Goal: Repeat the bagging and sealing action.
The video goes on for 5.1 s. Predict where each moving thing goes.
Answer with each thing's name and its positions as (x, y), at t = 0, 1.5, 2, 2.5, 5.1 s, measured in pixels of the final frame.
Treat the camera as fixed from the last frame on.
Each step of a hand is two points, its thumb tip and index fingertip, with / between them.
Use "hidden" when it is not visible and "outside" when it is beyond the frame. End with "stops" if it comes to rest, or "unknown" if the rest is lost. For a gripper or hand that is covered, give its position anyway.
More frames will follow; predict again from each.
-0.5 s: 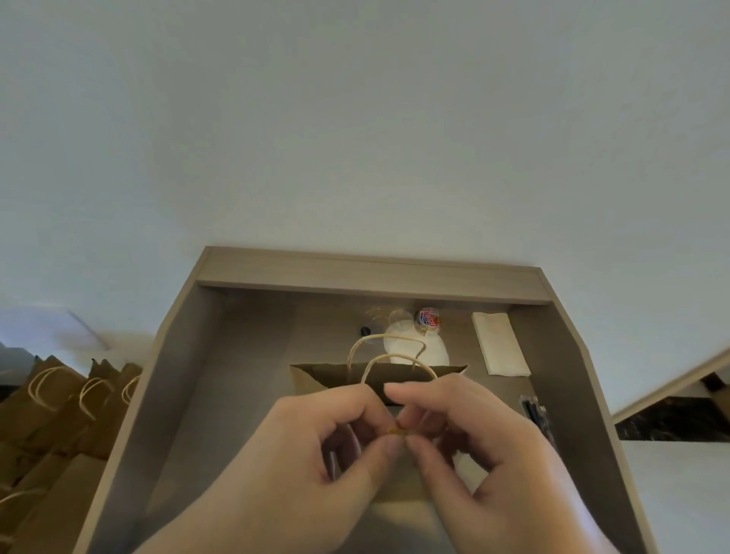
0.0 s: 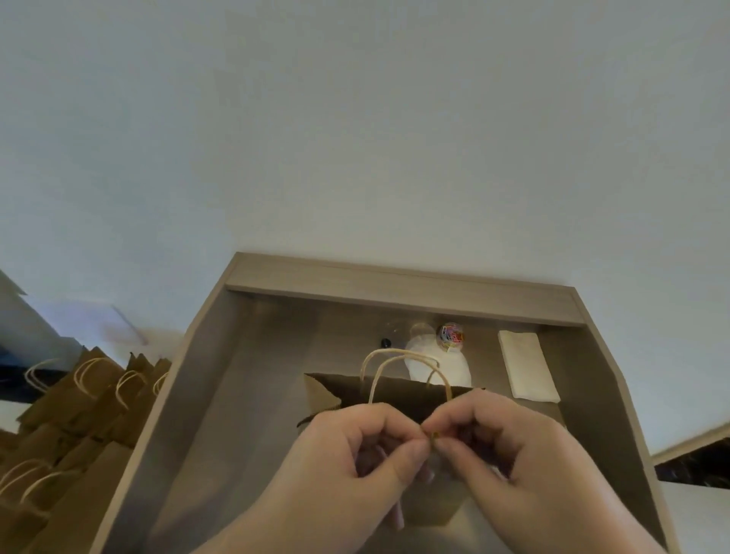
brown paper bag with handles: (397, 440) (368, 465) (368, 464) (373, 462) hidden
left hand: (423, 444)/(430, 444) (385, 405)/(375, 414) (387, 400)/(379, 403) (390, 400)/(388, 402) unknown
right hand: (441, 454)/(421, 434) (386, 408)/(382, 408) (386, 409)/(383, 411) (389, 410)/(385, 415) unknown

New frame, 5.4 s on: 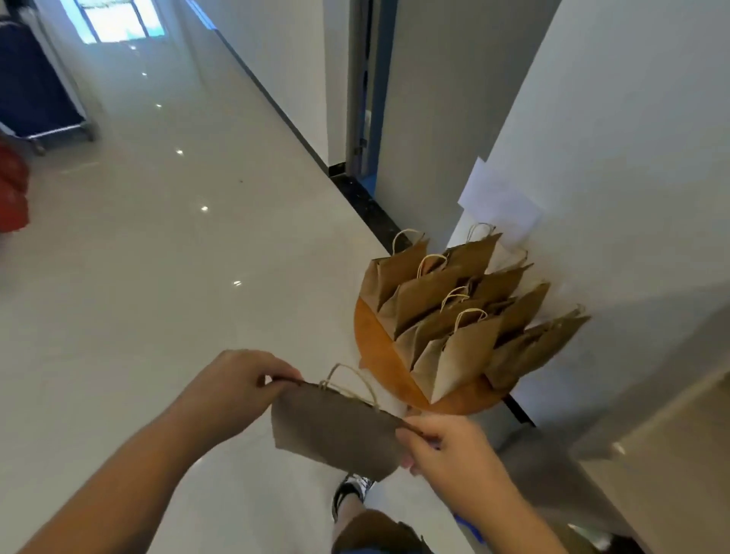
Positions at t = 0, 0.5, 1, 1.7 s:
brown paper bag with handles: (339, 432) (387, 324) (393, 318) (405, 325)
left hand: (287, 383)/(305, 384) (358, 298)/(362, 307) (378, 298)/(377, 299) (396, 290)/(399, 291)
right hand: (398, 435)/(389, 450) (414, 341)/(408, 341) (403, 380)/(413, 368) (415, 340)/(401, 331)

